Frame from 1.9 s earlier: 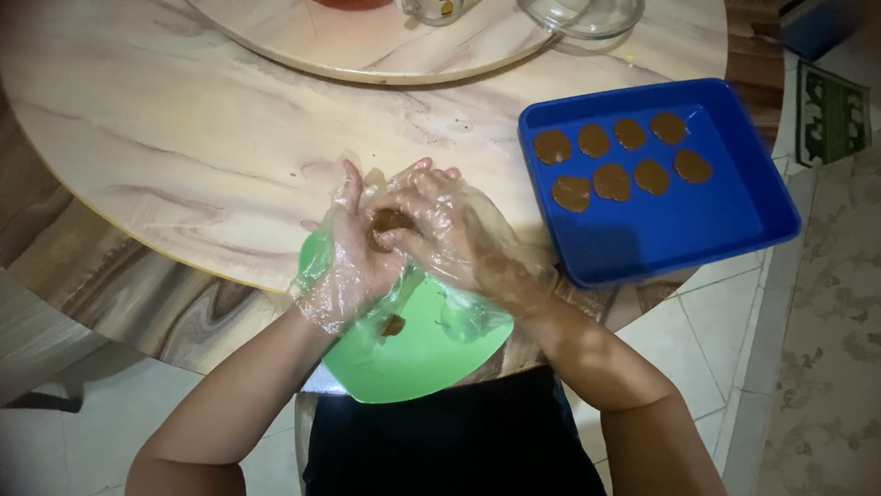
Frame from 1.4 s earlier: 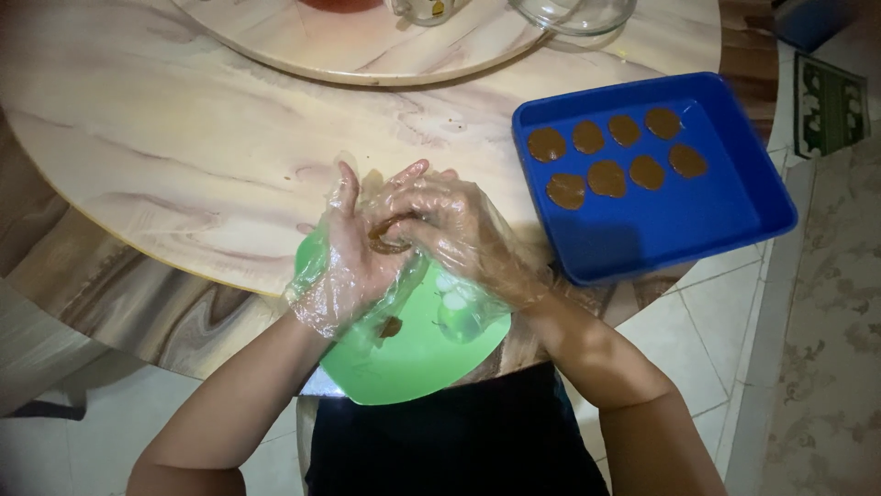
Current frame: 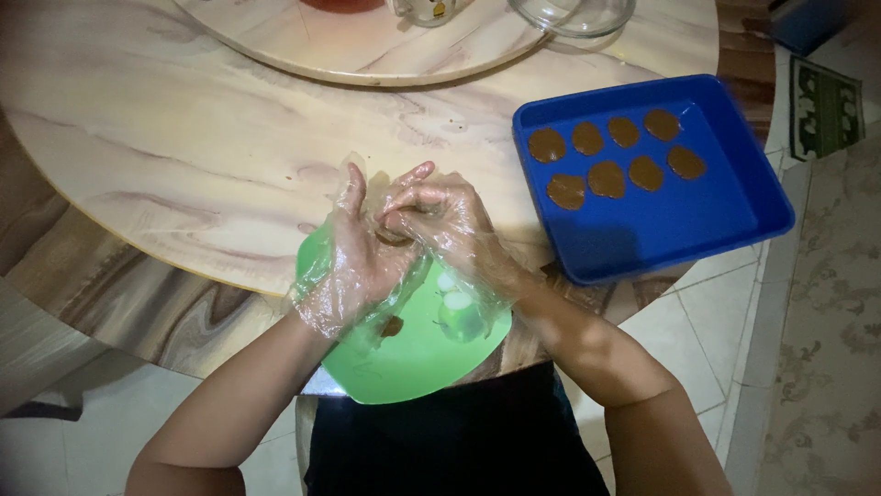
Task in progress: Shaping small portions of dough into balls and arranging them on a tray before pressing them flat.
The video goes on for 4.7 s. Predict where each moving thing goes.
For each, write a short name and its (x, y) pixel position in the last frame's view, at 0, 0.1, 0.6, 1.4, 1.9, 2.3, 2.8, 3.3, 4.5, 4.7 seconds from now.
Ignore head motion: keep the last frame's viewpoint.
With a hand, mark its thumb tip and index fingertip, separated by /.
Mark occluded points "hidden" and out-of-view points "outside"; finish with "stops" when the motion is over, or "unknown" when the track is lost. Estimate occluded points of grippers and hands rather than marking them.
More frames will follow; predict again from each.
left hand: (351, 171)/(423, 175) (355, 167)/(427, 176) (344, 158)/(431, 185) (344, 162)/(413, 177) (349, 163)/(422, 174) (351, 160)/(417, 180) (342, 164)/(421, 170) (349, 175)/(418, 173) (350, 177)/(402, 168) (351, 171)/(417, 174)
right hand: (379, 223)/(377, 212) (384, 213)/(376, 208) (370, 219)/(348, 217) (373, 229)/(370, 220) (380, 237)/(373, 197) (384, 230)/(372, 196) (385, 229)/(371, 187) (383, 231)/(379, 215) (384, 208)/(374, 178) (376, 218)/(371, 191)

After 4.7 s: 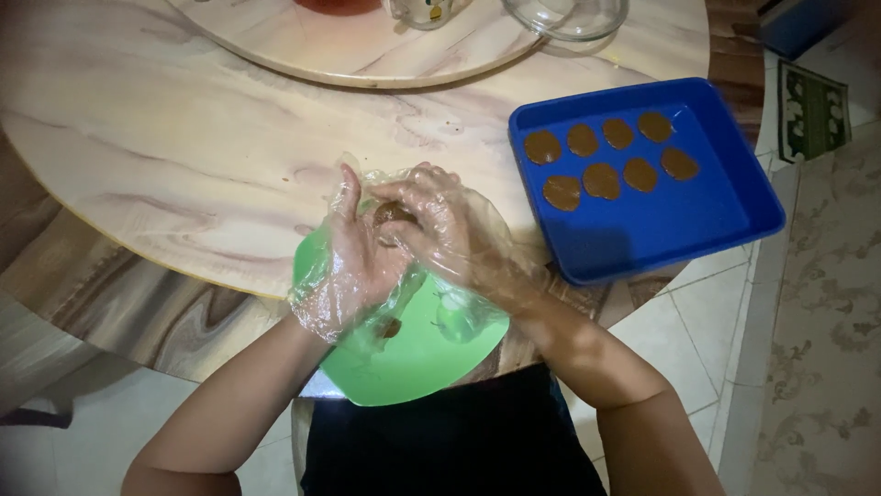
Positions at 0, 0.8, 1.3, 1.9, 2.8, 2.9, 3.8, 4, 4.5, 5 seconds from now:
flattened brown dough disc: (391, 218) (397, 228) (399, 235) (393, 245) (402, 255) (400, 257) (393, 256) (396, 256) (395, 259) (389, 254)
left hand: (350, 173)/(415, 176) (343, 167)/(421, 174) (341, 170)/(422, 172) (352, 157)/(427, 179) (355, 165)/(415, 186) (356, 164)/(423, 190) (352, 173)/(436, 172) (356, 176)/(431, 175) (356, 174)/(432, 194) (346, 172)/(419, 179)
right hand: (376, 219)/(371, 193) (394, 238)/(373, 213) (393, 241)/(387, 221) (379, 252)/(375, 233) (412, 235)/(380, 232) (402, 245)/(377, 232) (375, 257)/(377, 242) (384, 263)/(375, 240) (380, 250)/(388, 230) (392, 254)/(381, 219)

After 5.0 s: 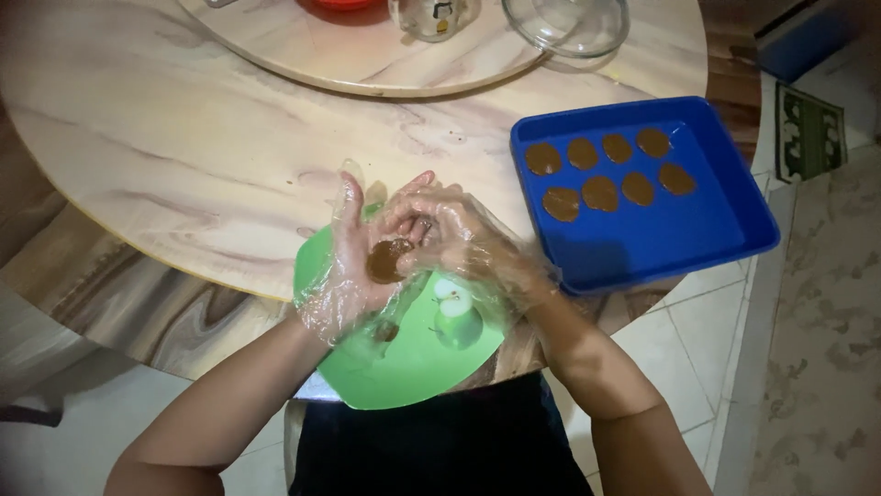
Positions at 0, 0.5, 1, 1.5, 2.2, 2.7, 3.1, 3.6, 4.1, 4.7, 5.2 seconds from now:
flattened brown dough disc: (390, 260) (391, 263) (396, 264) (397, 267) (401, 254) (405, 234) (399, 240) (402, 241) (400, 246) stops
left hand: (350, 179)/(421, 187) (343, 165)/(436, 195) (355, 178)/(434, 184) (357, 170)/(436, 188) (356, 181)/(440, 192) (360, 178)/(436, 191) (359, 181)/(436, 184) (360, 173)/(437, 181) (357, 186)/(431, 192) (355, 169)/(434, 184) (358, 181)/(437, 185)
right hand: (393, 261)/(383, 225) (381, 264)/(379, 243) (386, 262)/(380, 250) (389, 258)/(385, 254) (385, 247)/(385, 242) (397, 241)/(389, 217) (379, 232)/(372, 227) (389, 224)/(378, 217) (388, 245)/(373, 229) (386, 246)/(371, 231) (389, 236)/(374, 229)

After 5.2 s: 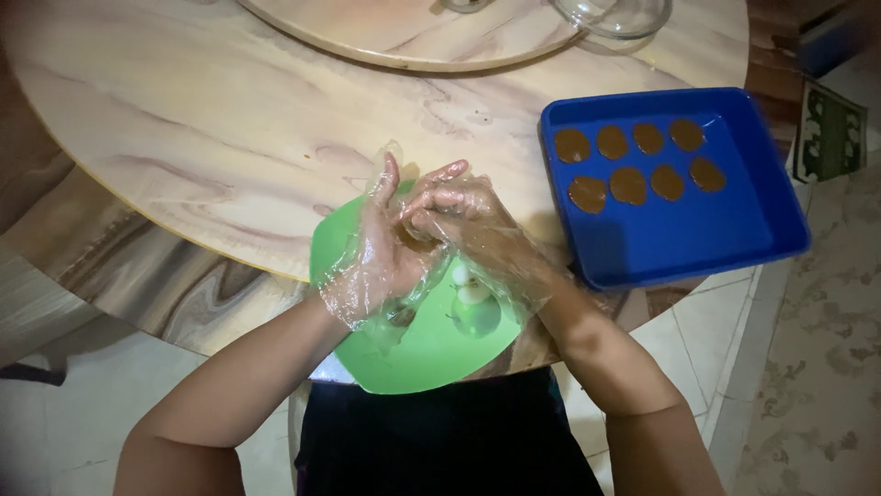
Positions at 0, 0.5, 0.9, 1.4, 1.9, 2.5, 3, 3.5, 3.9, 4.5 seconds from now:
flattened brown dough disc: (418, 229) (419, 229) (424, 229) (507, 177) (615, 229) (617, 240) (607, 243) stops
left hand: (381, 158)/(461, 166) (394, 138)/(454, 158) (377, 154)/(445, 160) (363, 143)/(434, 148) (345, 133)/(423, 124) (317, 121)/(397, 103) (312, 117)/(391, 103) (308, 118)/(383, 99) stops
right hand: (412, 218)/(396, 210) (406, 216)/(392, 212) (404, 232)/(395, 219) (508, 178)/(495, 147) (616, 223)/(616, 212) (627, 235)/(619, 223) (613, 247)/(611, 235) (399, 332)/(381, 296) (403, 321)/(388, 320) (402, 301)/(377, 304)

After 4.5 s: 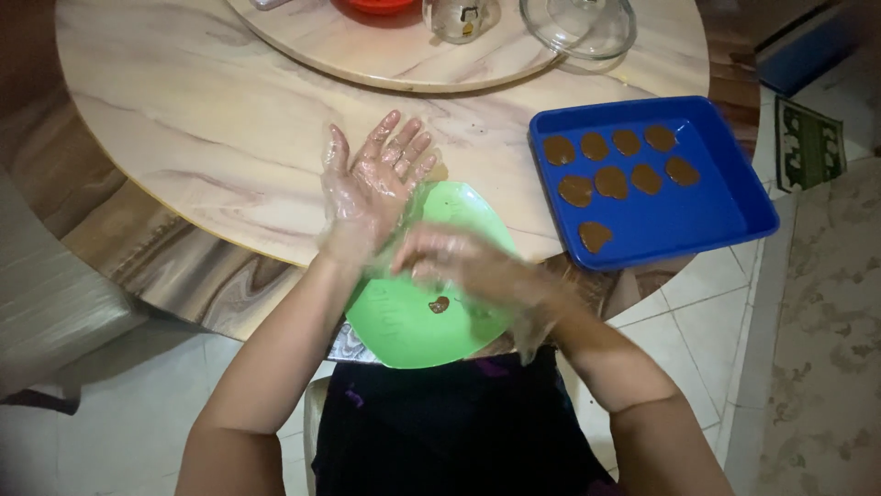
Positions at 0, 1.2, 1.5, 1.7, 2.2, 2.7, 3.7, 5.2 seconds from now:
brown dough lump: hidden (419, 198) (418, 200) (428, 193) (422, 183) (424, 179) (417, 187) (433, 185)
left hand: (329, 125)/(395, 113) (369, 134)/(440, 143) (370, 153)/(433, 146) (372, 143)/(439, 142) (372, 138)/(445, 143) (371, 139)/(447, 134) (358, 136)/(436, 128) (374, 147)/(439, 151)
right hand: (416, 274)/(394, 277) (458, 190)/(432, 155) (449, 197)/(427, 157) (409, 210)/(403, 191) (418, 202)/(409, 168) (405, 190)/(396, 186) (457, 307)/(445, 308) (399, 203)/(396, 194)

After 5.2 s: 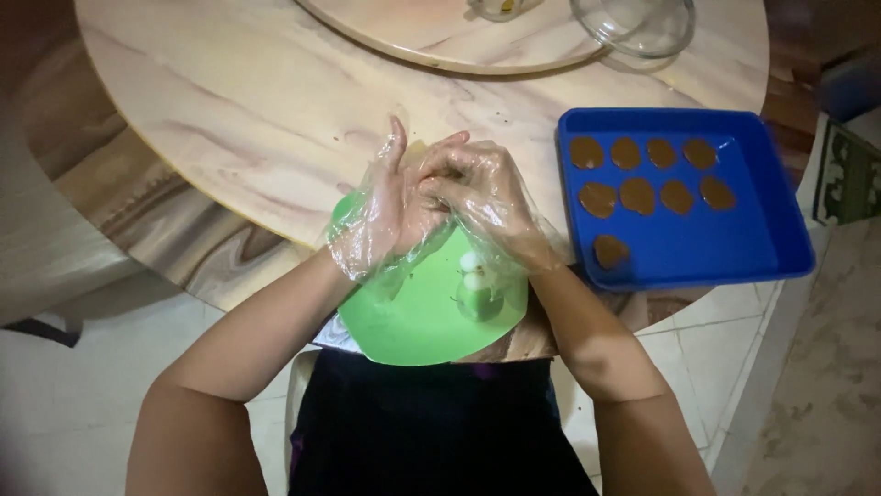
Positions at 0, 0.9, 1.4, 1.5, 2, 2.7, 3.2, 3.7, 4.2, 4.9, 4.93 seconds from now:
brown dough lump: (447, 176) (447, 176) (436, 168) (438, 172) (440, 181) (451, 166) (458, 166) (458, 177) (445, 161) (458, 146) (459, 149)
left hand: (389, 127)/(460, 139) (389, 117)/(463, 129) (389, 115)/(471, 134) (391, 119)/(471, 135) (397, 126)/(467, 142) (394, 118)/(459, 135) (401, 121)/(470, 130) (400, 121)/(478, 134) (394, 106)/(466, 133) (458, 153)/(454, 159) (460, 153)/(454, 160)
right hand: (406, 192)/(405, 183) (413, 173)/(412, 163) (415, 189)/(414, 161) (417, 189)/(417, 167) (420, 163)/(425, 173) (411, 190)/(416, 159) (432, 169)/(431, 157) (426, 207)/(419, 183) (456, 138)/(443, 124) (465, 131)/(462, 116) (462, 135)/(460, 118)

